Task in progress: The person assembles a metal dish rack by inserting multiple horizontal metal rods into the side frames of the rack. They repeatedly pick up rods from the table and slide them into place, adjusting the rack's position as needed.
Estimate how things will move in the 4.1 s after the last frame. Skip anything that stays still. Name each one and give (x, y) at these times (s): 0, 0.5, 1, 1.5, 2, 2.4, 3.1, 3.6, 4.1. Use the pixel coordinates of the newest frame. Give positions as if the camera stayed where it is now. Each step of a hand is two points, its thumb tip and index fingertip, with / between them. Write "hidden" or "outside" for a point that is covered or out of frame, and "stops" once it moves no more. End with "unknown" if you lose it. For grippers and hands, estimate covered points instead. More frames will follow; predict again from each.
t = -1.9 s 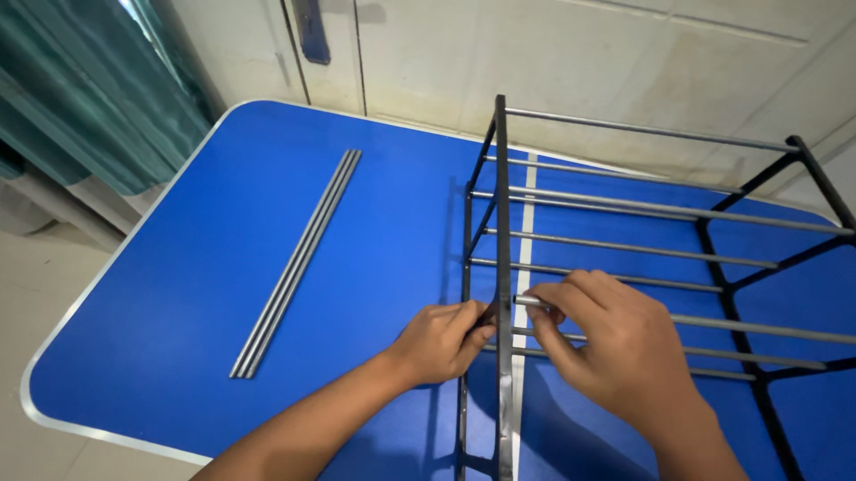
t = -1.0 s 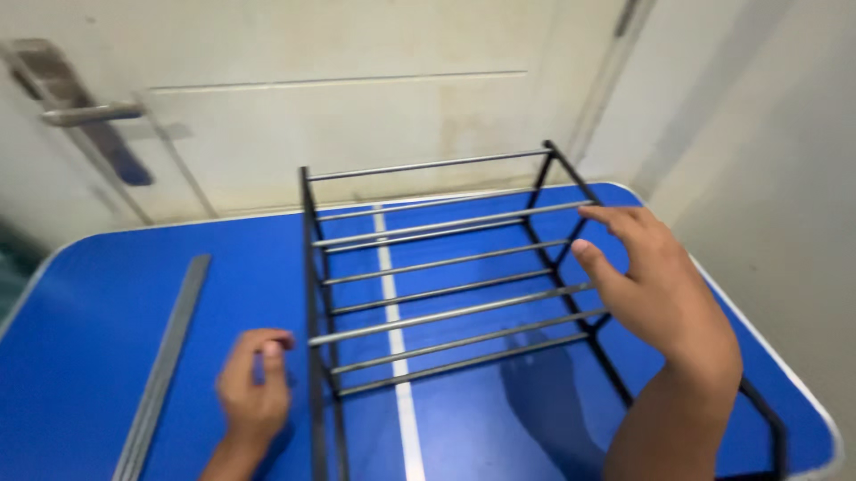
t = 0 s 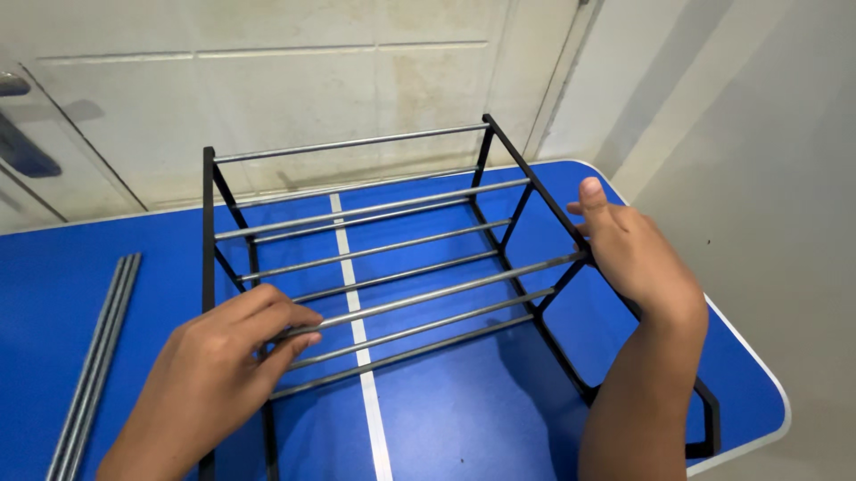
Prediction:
silver metal rod: (408, 302) (410, 301) (408, 300) (392, 260) (295, 250) (290, 266) (318, 273) (260, 319) (192, 317)
left hand: (319, 342)/(313, 321) (311, 341)/(307, 324) (311, 344)/(298, 327) (246, 323)/(238, 315) (17, 273)/(12, 266) (188, 266)/(236, 257) (191, 273)/(257, 293) (269, 312)/(265, 266) (247, 308)/(293, 284)
right hand: (591, 181)/(577, 211) (583, 180)/(574, 220) (582, 178)/(570, 216) (567, 184)/(564, 202) (587, 156)/(559, 176) (449, 229)/(414, 235) (423, 258)/(391, 250) (320, 374)/(300, 357) (343, 312)/(328, 274)

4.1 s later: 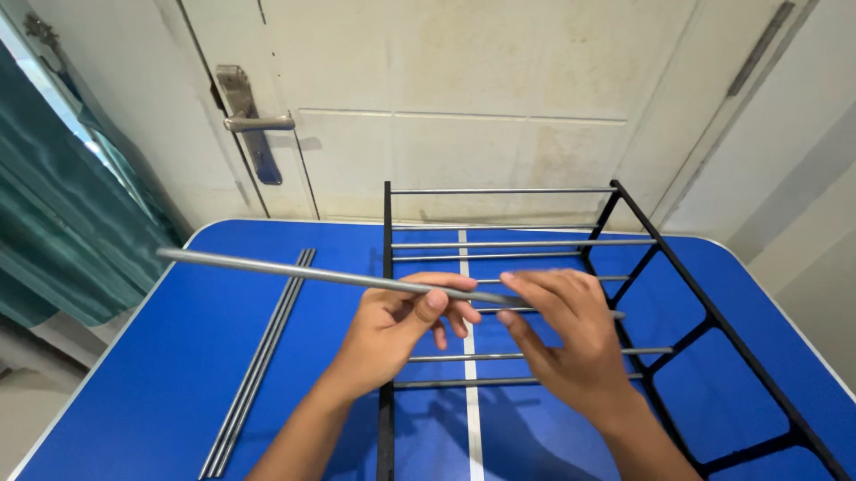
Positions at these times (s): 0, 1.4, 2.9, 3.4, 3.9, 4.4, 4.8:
black-framed metal rack: (535, 315) (535, 315) (535, 315) (535, 315) (535, 315) (517, 303) (503, 307)
silver metal rod: (415, 287) (379, 251) (277, 359) (266, 351) (282, 347) stops
left hand: (442, 292)/(470, 283) (415, 273)/(436, 269) (289, 349)/(272, 336) (281, 339)/(262, 325) (353, 340)/(350, 320) (390, 375)/(395, 354) (398, 376)/(402, 357)
right hand: (505, 314)/(507, 279) (489, 329)/(481, 299) (530, 313)/(517, 292) (500, 326)/(488, 303) (458, 346)/(448, 331) (442, 353)/(435, 340) (406, 369)/(404, 358)

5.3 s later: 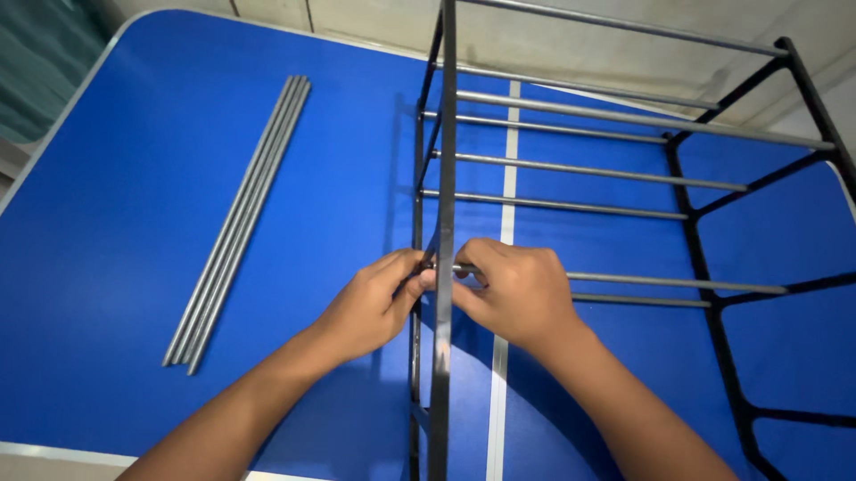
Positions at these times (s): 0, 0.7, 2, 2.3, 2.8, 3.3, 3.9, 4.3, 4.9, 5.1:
black-framed metal rack: (618, 227) (677, 236) (633, 245) (632, 238) (626, 233) (619, 230) (604, 224) (597, 220) (588, 212) (587, 212)
silver metal rod: (609, 278) (634, 289) (615, 285) (625, 278) (657, 282) (673, 260) (700, 261) (686, 269) (689, 258) (688, 262)
left hand: (430, 275)/(433, 258) (402, 283)/(387, 278) (517, 278)/(542, 266) (520, 274)/(543, 262) (570, 273)/(572, 266) (594, 255)/(579, 245) (615, 250)/(619, 245) (612, 265)/(601, 253) (613, 255)/(591, 231) (606, 255)/(593, 239)
right hand: (437, 278)/(462, 264) (709, 207)/(724, 184) outside outside outside outside outside outside outside outside

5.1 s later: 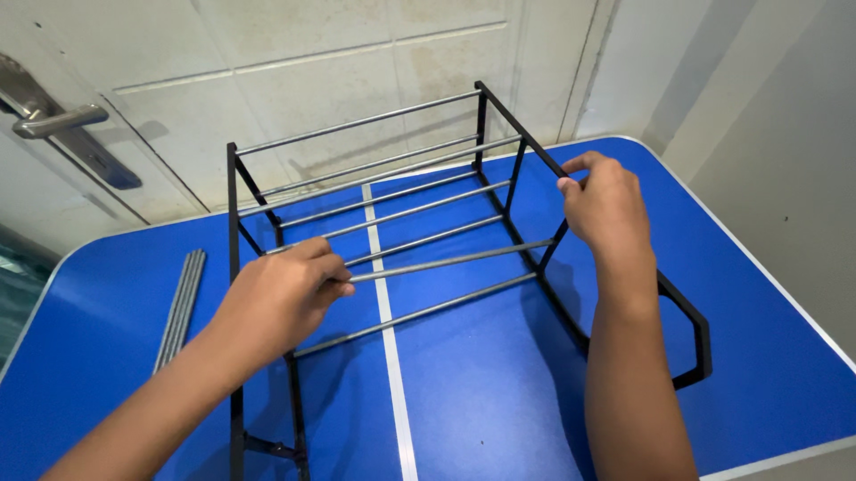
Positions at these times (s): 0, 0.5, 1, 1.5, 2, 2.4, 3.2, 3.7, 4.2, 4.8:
silver metal rod: (399, 271) (382, 258) (368, 218) (351, 224) (336, 241) (120, 284) (300, 215) (326, 240) (312, 252) (336, 305)
left hand: (351, 289)/(341, 282) (323, 275)/(317, 286) (280, 259)/(264, 243) (258, 256)/(239, 233) (222, 232)/(217, 219) (235, 238)/(241, 220) (207, 230)/(236, 219) (222, 242)/(301, 219) (320, 283)/(202, 181) (304, 290)/(296, 258)
right hand: (565, 181)/(571, 167) (565, 181)/(573, 167) (513, 170)/(511, 149) (408, 217)/(415, 205) (360, 326)/(348, 337) (339, 304)/(317, 307) (466, 185)/(458, 172) (390, 249)/(394, 231) (371, 310)/(372, 353) (406, 281)/(423, 344)

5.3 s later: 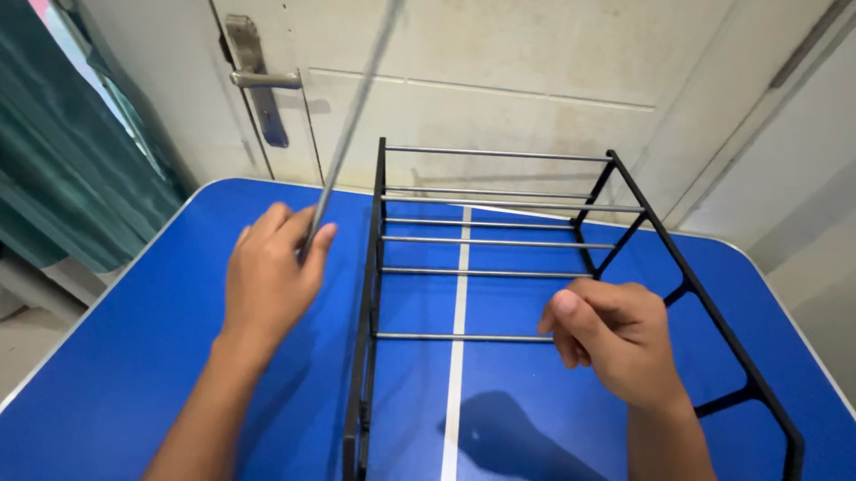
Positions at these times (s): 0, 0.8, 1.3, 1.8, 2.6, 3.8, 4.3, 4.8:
black-framed metal rack: (515, 297) (515, 297) (515, 297) (511, 279) (505, 278) (520, 276) (511, 276) (509, 279)
silver metal rod: (341, 147) (273, 318) (262, 312) (265, 328) stops
left hand: (330, 234)/(318, 219) (279, 321)/(259, 295) (274, 311)/(247, 287) (374, 311)/(385, 298) (395, 333)/(389, 331) (392, 346)/(387, 340) (382, 324)/(376, 319) (369, 322)/(363, 306)
right hand: (566, 295)/(552, 330) (557, 280)/(547, 307) (509, 284)/(508, 305) (433, 330)/(431, 314) (394, 347)/(410, 345) (411, 346)/(405, 332) (558, 269)/(565, 247) (765, 363)/(772, 323)

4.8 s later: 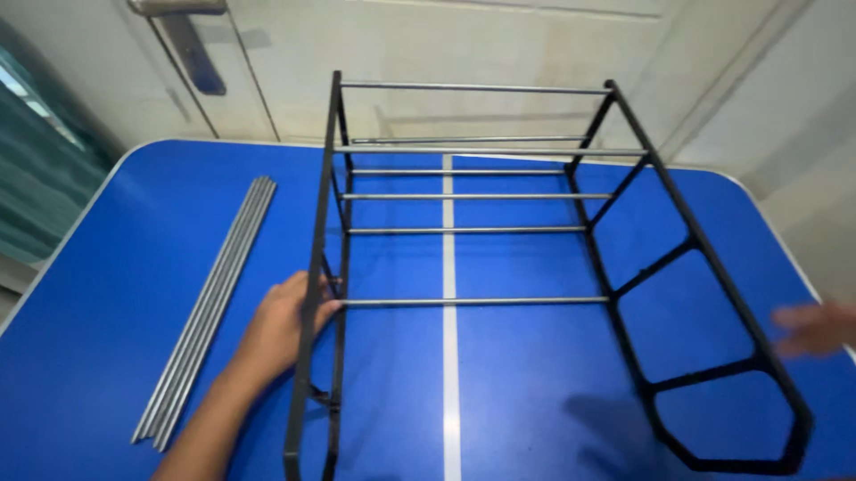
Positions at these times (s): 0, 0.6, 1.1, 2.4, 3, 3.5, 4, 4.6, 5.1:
black-framed metal rack: (495, 247) (510, 247) (509, 254) (498, 252) (497, 254) (493, 253) (529, 267) stops
silver metal rod: (475, 302) (475, 302) (475, 302) (471, 285) (476, 289) (504, 268) (461, 200) (611, 232) (678, 239)
left hand: (335, 302)/(328, 284) outside/(485, 468) (561, 423)/(566, 398) (524, 291)/(523, 293) (536, 294)/(523, 293) (548, 261)/(539, 260) (532, 203)/(512, 184) (488, 232)/(495, 219) (524, 226)/(527, 218)
right hand: (774, 322)/(784, 276) (691, 275)/(675, 246) (678, 263)/(665, 252) (686, 267)/(673, 261) (684, 268)/(674, 262) (689, 270)/(677, 251) (825, 308)/(825, 260) (653, 287)/(613, 246) (714, 235)/(676, 218)

